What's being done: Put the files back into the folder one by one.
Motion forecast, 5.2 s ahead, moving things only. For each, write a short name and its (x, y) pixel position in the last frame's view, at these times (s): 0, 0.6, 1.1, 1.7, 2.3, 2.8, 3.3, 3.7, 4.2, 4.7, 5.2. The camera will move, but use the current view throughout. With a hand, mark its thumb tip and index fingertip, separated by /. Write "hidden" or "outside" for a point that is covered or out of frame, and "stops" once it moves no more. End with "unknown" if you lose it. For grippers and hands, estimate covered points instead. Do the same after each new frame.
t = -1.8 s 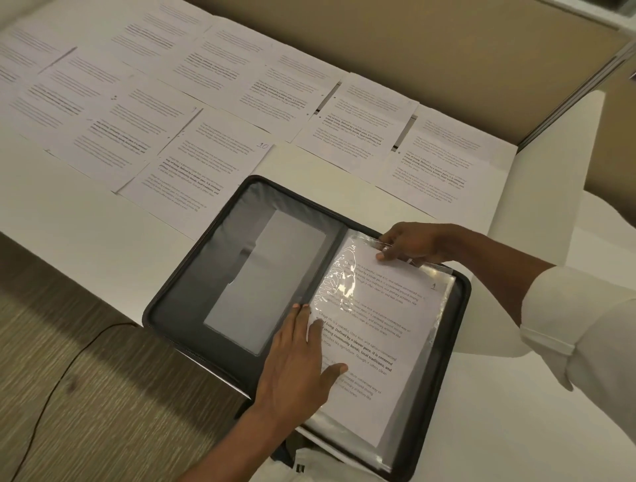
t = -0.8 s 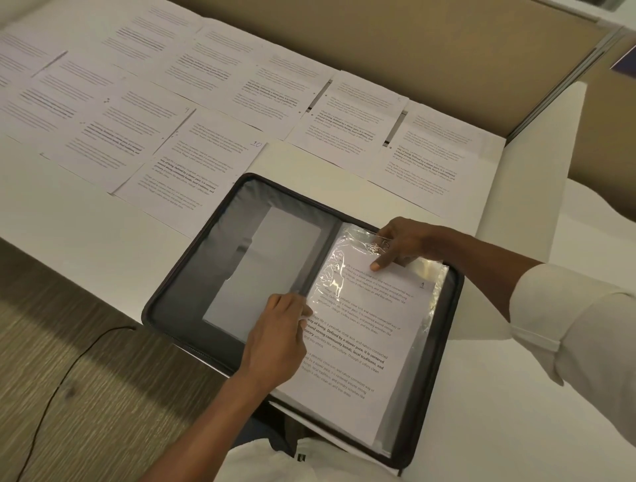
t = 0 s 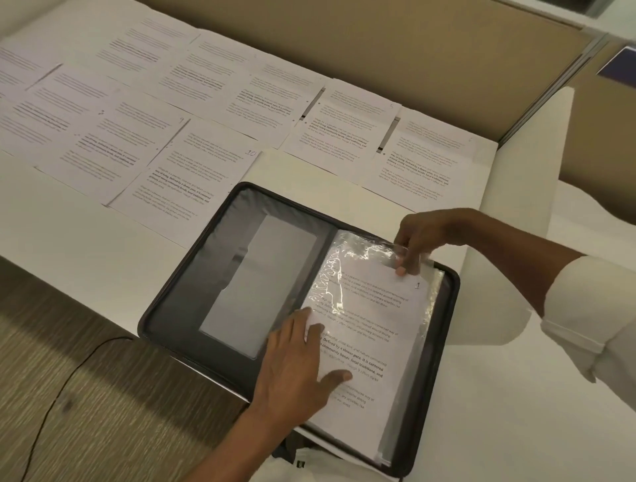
printed sheet numbered 1: (360, 353) (329, 260) (248, 289) (246, 302) (243, 244) stops
clear plastic sleeve: (362, 343) (328, 255) (249, 284) (248, 297) (279, 232) stops
left hand: (355, 370)/(325, 324) (319, 296)/(307, 308) (194, 267)/(187, 275) (209, 276)/(185, 278) (160, 271)/(139, 280) (33, 230)/(17, 240) (32, 141)/(7, 143) (52, 80)/(31, 79) (73, 45)/(57, 43) (102, 34)/(93, 36) (111, 39)/(106, 38)
right hand: (400, 276)/(406, 269) (345, 174)/(344, 186) (361, 249)/(364, 240) (311, 290)/(310, 254) (230, 283)/(236, 266) (87, 236)/(99, 215) (91, 147)/(104, 129) (107, 94)/(120, 80) (113, 57)/(128, 47) (114, 64)/(142, 51) (119, 60)/(144, 54)

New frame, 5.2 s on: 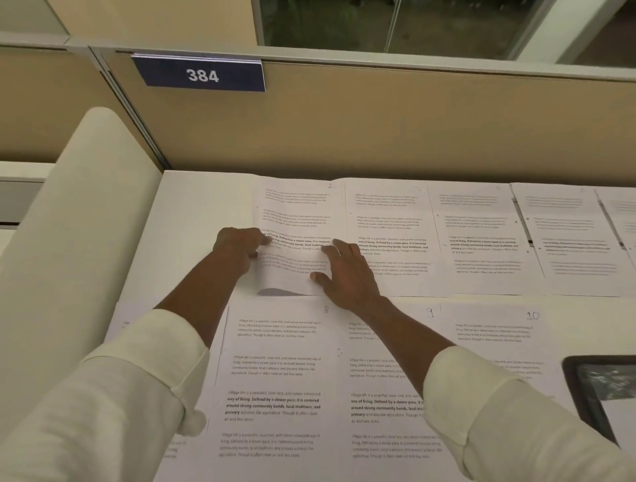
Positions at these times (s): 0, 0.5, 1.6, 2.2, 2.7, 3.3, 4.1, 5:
printed sheet numbered 2: (300, 237) (301, 234) (437, 398) outside outside outside outside outside
left hand: (273, 245)/(261, 244) (279, 246)/(266, 243) (408, 425)/(399, 399) outside outside outside outside outside
right hand: (313, 271)/(325, 245) (320, 261)/(329, 245) (491, 406)/(494, 373) outside outside outside outside outside

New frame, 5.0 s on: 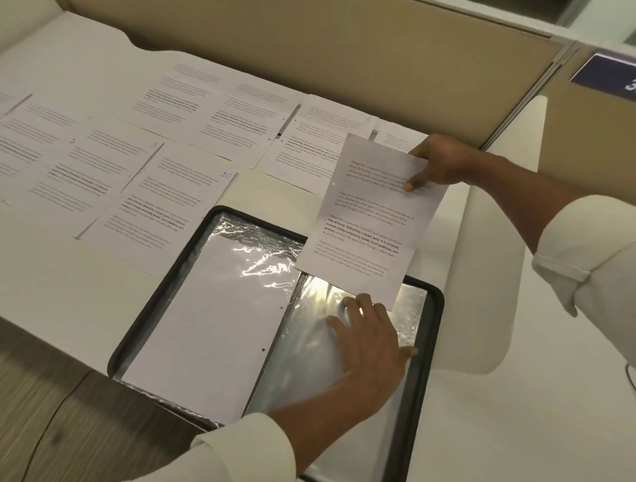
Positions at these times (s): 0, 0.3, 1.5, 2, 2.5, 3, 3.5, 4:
printed sheet numbered 2: (370, 219) (378, 213) (428, 194) (410, 202) (394, 210) (376, 224) (371, 224) (370, 222)
clear plastic sleeve: (333, 378) (333, 378) (340, 360) (338, 353) (336, 353) (334, 351) (334, 357) (337, 361)
left hand: (412, 343)/(367, 315) (402, 346)/(372, 314) (376, 294)/(371, 317) (394, 301)/(380, 312) (398, 323)/(383, 328) (417, 304)/(382, 320) (398, 331)/(362, 289) (394, 338)/(360, 290)
right hand: (407, 194)/(408, 181) (415, 191)/(415, 179) (466, 157)/(454, 146) unknown

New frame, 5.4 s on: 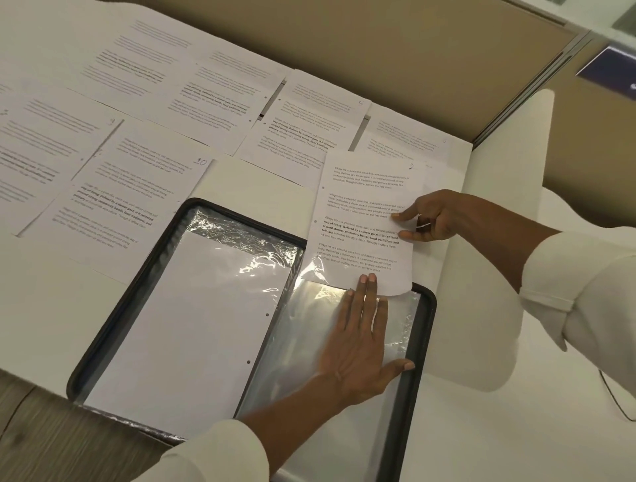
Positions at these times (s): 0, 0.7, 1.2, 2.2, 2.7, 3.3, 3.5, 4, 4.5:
printed sheet numbered 2: (363, 221) (362, 221) (364, 225) (373, 242) (365, 265) (358, 276) (355, 284) (353, 291) (339, 334)
clear plastic sleeve: (328, 383) (340, 391) (339, 392) (325, 370) stops
left hand: (412, 356)/(380, 293) (416, 296)/(397, 286) (413, 282)/(400, 271) (332, 221)/(325, 208) (335, 229)/(317, 229) (325, 230)/(310, 225) (319, 240)/(312, 230) (325, 234)/(313, 229) (321, 232)/(310, 229)
right hand: (390, 225)/(396, 220) (390, 237)/(393, 232) (389, 236)/(393, 230) (395, 218)/(404, 244) (418, 252)/(426, 248) (399, 229)/(415, 233) (399, 235)/(410, 229) (367, 220)/(367, 214) (358, 262)/(358, 254)

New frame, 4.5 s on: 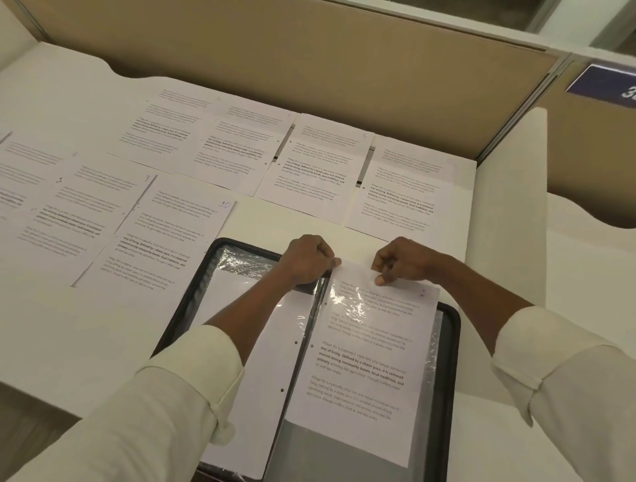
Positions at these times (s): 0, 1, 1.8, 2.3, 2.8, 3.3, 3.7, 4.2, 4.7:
printed sheet numbered 2: (366, 358) (359, 379) (356, 401) (354, 397) (352, 403) (366, 415) (338, 338) (239, 371) (246, 373)
clear plastic sleeve: (358, 393) (358, 393) (358, 393) (358, 393) (358, 393) (368, 412) (341, 338) (236, 368) (238, 371)
left hand: (339, 260)/(329, 258) (290, 322)/(291, 292) (289, 323)/(288, 294) (291, 324)/(288, 294) (295, 324)/(290, 295) (392, 384)/(347, 366) (341, 420)/(335, 413) (196, 350)/(181, 345) (200, 349)/(161, 365)
right hand: (377, 285)/(376, 278) (353, 303)/(355, 289) (348, 321)/(350, 306) (350, 324)/(356, 313) (378, 325)/(397, 313) (389, 353)/(398, 347) (350, 318)/(351, 316) (269, 346)/(273, 317) (258, 374)/(263, 328)

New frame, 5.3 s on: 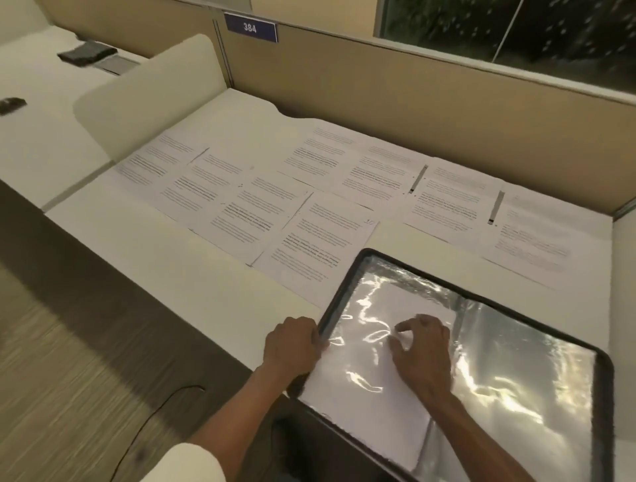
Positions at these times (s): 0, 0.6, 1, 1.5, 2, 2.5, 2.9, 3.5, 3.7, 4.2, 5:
printed sheet numbered 3: (318, 152) (318, 152) (318, 152) (318, 152) (319, 153) (321, 155) (322, 157) (302, 144) (298, 168) (327, 231) (402, 329)
left hand: (326, 335)/(312, 342) (275, 257)/(261, 259) (267, 201)/(255, 203) (276, 170)/(266, 171) (287, 148)/(277, 151) (297, 147)/(285, 152) (304, 146)/(294, 146) (269, 141)/(273, 136) (264, 162)/(272, 157) (292, 217)/(299, 212) (377, 312)/(384, 293)
right hand: (391, 343)/(396, 335) (308, 279)/(313, 275) (303, 214)/(308, 211) (305, 181)/(312, 177) (307, 169)/(322, 158) (315, 170)/(323, 164) (316, 171)/(323, 166) (307, 147)/(327, 155) (304, 168)/(320, 167) (328, 243)/(347, 244) (463, 343)/(489, 330)

